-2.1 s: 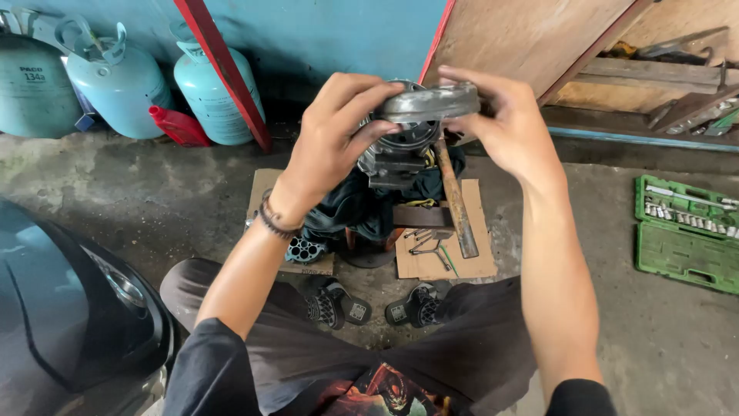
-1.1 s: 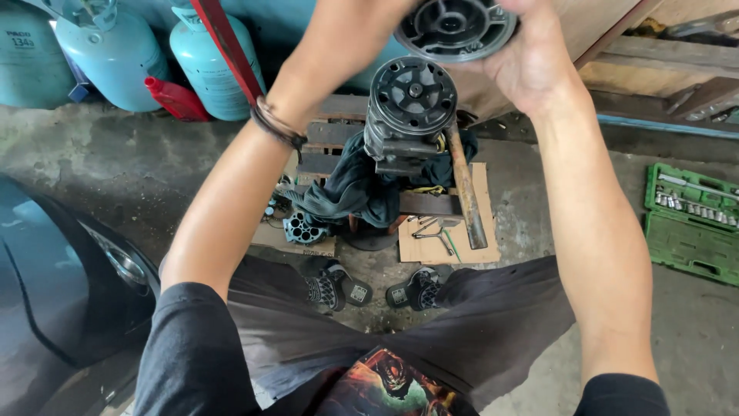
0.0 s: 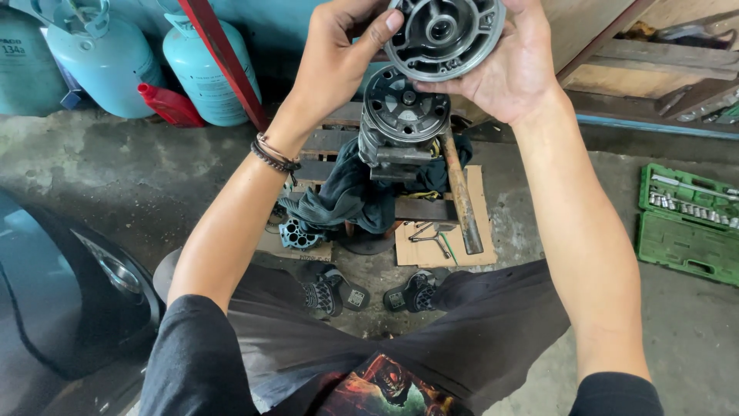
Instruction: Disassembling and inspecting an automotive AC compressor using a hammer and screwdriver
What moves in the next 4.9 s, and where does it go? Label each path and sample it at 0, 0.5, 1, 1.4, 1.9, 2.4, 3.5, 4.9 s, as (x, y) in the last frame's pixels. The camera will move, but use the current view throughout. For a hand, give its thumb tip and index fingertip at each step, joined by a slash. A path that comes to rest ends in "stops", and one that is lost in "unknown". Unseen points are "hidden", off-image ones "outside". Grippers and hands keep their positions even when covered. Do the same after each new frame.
round metal compressor end cover: (443, 30) (443, 33) (441, 37) (442, 19) (445, 11) (443, 20) (421, 46) (409, 82)
left hand: (398, 18)/(398, 26) (400, 25)/outside (395, 26)/outside (388, 16)/outside (395, 38)/outside (402, 63)/(404, 12) (368, 62)/(385, 19) (349, 99)/(380, 67)
right hand: outside outside/(430, 2) outside/(432, 3) (510, 7)/outside (478, 41)/(473, 8) (479, 39)/(473, 5) (453, 77)/(458, 31) (450, 106)/(443, 74)

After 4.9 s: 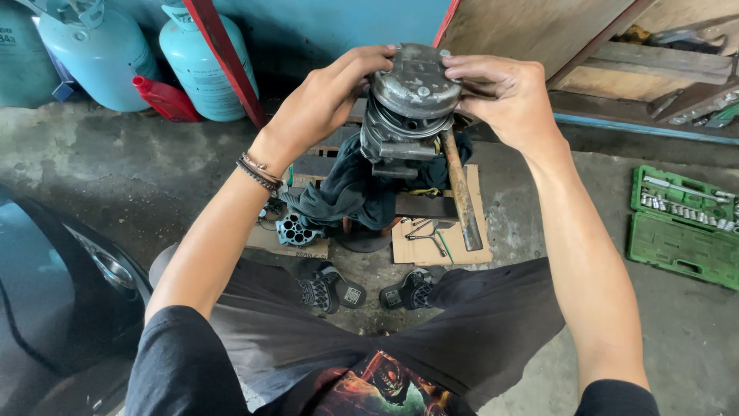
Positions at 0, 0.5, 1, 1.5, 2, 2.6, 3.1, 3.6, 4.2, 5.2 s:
round metal compressor end cover: (416, 80) (413, 86) (415, 89) (417, 88) (414, 90) (413, 88) (410, 90) (408, 95) (406, 97) (406, 90)
claw hammer with wooden handle: (458, 185) (458, 185) (458, 185) (458, 185) (458, 185) (457, 180) (508, 119) (482, 116) (472, 116) (467, 82)
left hand: (354, 95)/(388, 64) (355, 96)/(387, 73) (359, 98)/(388, 78) (357, 108)/(389, 71) (406, 146)/(387, 34) (416, 144)/(398, 42) (412, 145)/(394, 44) (411, 144)/(391, 45) (409, 145)/(390, 47) (406, 141)/(384, 51)
right hand: (454, 105)/(449, 72) (456, 115)/(448, 81) (459, 119)/(448, 86) (457, 125)/(457, 64) (453, 121)/(456, 53) (445, 178)/(458, 165) (502, 150)/(497, 120) (487, 147)/(484, 114) (477, 146)/(474, 115) (484, 108)/(483, 60)

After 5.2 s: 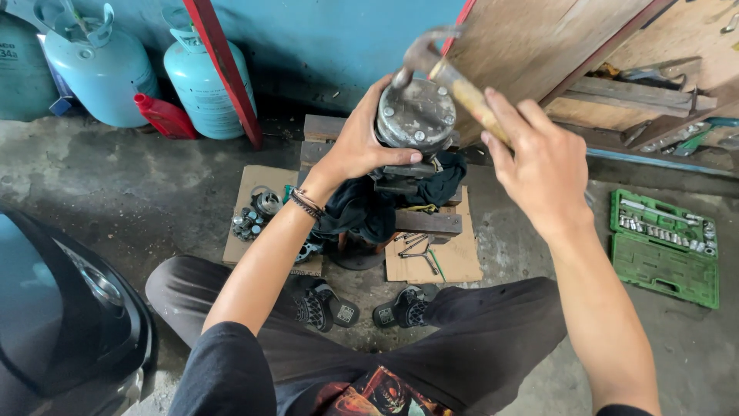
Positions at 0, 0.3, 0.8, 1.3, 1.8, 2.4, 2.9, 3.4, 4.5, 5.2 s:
round metal compressor end cover: (417, 113) (417, 114) (416, 114) (414, 115) (415, 114) (414, 116) (415, 115) (423, 118) (416, 120) (393, 133)
metal AC compressor body: (406, 164) (406, 164) (406, 164) (406, 164) (406, 164) (406, 164) (406, 164) (406, 164) (403, 168) (387, 169)
claw hammer with wooden handle: (479, 110) (478, 102) (523, 107) (532, 120) (544, 143) (522, 156) (524, 153) (470, 189) (501, 198) (501, 198)
left hand: (417, 160)/(397, 78) (418, 159)/(397, 77) (418, 160)/(400, 77) (416, 160)/(398, 78) (416, 159)/(399, 78) (415, 163)/(400, 81) (416, 161)/(399, 80) (423, 169)/(407, 82) (417, 166)/(437, 96) (400, 176)/(409, 105)
right hand: (491, 132)/(491, 90) (489, 125)/(485, 82) (523, 133)/(530, 87) (530, 146)/(539, 103) (541, 172)/(547, 129) (521, 177)/(522, 137) (503, 186)/(525, 154) (451, 206)/(458, 185) (451, 195)/(452, 181) (420, 142)/(408, 158)

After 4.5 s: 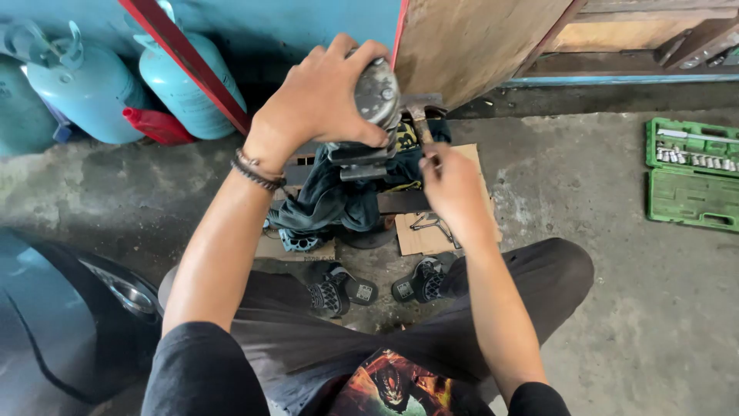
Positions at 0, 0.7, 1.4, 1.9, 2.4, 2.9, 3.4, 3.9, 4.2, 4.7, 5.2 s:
round metal compressor end cover: (365, 90) (343, 110) (332, 131) (345, 158) (357, 189) (353, 188) (347, 186) (354, 172) (339, 165) hidden hidden
metal AC compressor body: (367, 144) (356, 148) (356, 86) (374, 55) (406, 101) (396, 120) (397, 136) (416, 131) (401, 132) (348, 80) (291, 114)
left hand: (376, 142)/(383, 58) (359, 155)/(356, 74) (360, 164)/(346, 80) (397, 146)/(402, 169) (389, 179)/(409, 217) (384, 204)/(396, 219) (372, 208)/(396, 231) (377, 215)/(315, 140) (349, 193)/(308, 138) (263, 110)/(295, 99) (253, 126)/(271, 131)
right hand: (427, 165)/(427, 149) (380, 113)/(380, 131) (378, 92)/(400, 69) (470, 17)/(440, 10) (453, 127)/(459, 49) (420, 145)/(431, 99) (425, 163)/(439, 112) (447, 160)/(457, 125) (424, 163)/(446, 125) (319, 130)/(397, 55) (281, 154)/(305, 92)

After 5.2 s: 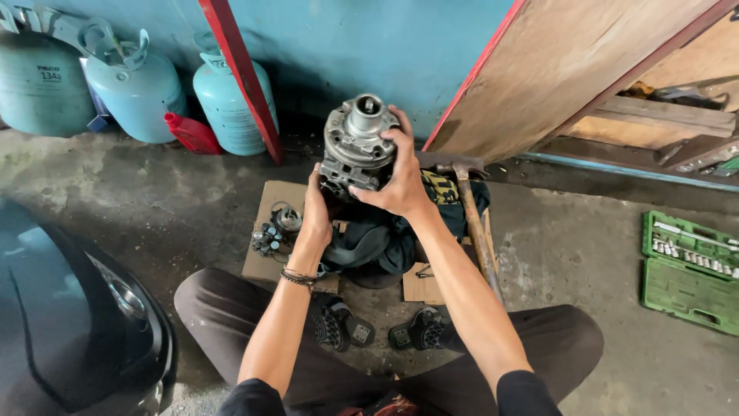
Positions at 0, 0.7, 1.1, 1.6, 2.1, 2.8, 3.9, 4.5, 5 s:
metal AC compressor body: (359, 148) (407, 171) (432, 188) (417, 152) (388, 158) (410, 170) (410, 160) stops
dark teal rag with yellow print: (383, 237) (398, 250) (415, 266) (413, 234) stops
left hand: (320, 152)/(328, 158) (359, 173)/(373, 178) (379, 194)/(391, 196) (366, 172)/(357, 167) (347, 178)/(353, 180) (382, 199)/(382, 218) (417, 167)/(416, 127) (409, 263)/(411, 280) (454, 313)/(454, 303)
right hand: (348, 185)/(386, 133) (385, 208)/(437, 164) (408, 230)/(462, 182) (392, 203)/(450, 149) (384, 206)/(418, 150) (411, 214)/(441, 162) (435, 217)/(454, 153) (607, 223)/(581, 231) (527, 246)/(524, 245)

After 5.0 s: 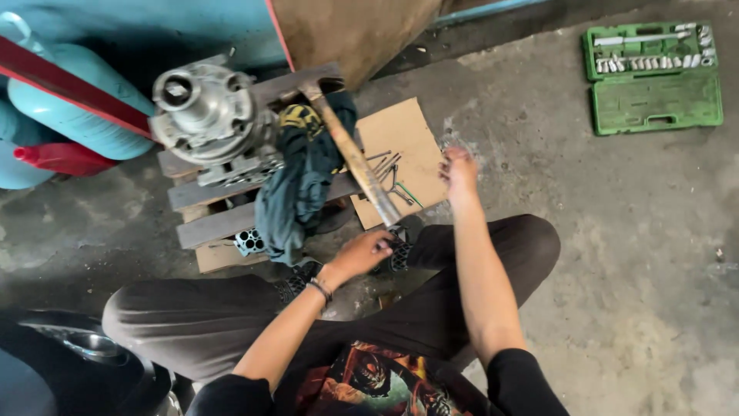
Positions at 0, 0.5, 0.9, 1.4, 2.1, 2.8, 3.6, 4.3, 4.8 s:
bunch of long dark bolts: (382, 169) (382, 169) (382, 169) (382, 175) (382, 175) (385, 192) (399, 164) (473, 44) (365, 90)
left hand: (387, 251)/(389, 240) (390, 212)/(382, 212) (381, 219)/(381, 219) (380, 229)/(380, 229) (373, 246)/(372, 245) (380, 236)/(379, 235) (378, 231)/(379, 231) (382, 223)/(383, 217) (364, 229)/(368, 218)
right hand: (451, 149)/(448, 149) (399, 193)/(399, 198) (391, 187)/(392, 193) (380, 168)/(389, 176) (378, 166)/(374, 162) (382, 184)/(378, 181) (397, 147)/(396, 150) (462, 13)/(455, 16) (337, 65)/(338, 64)

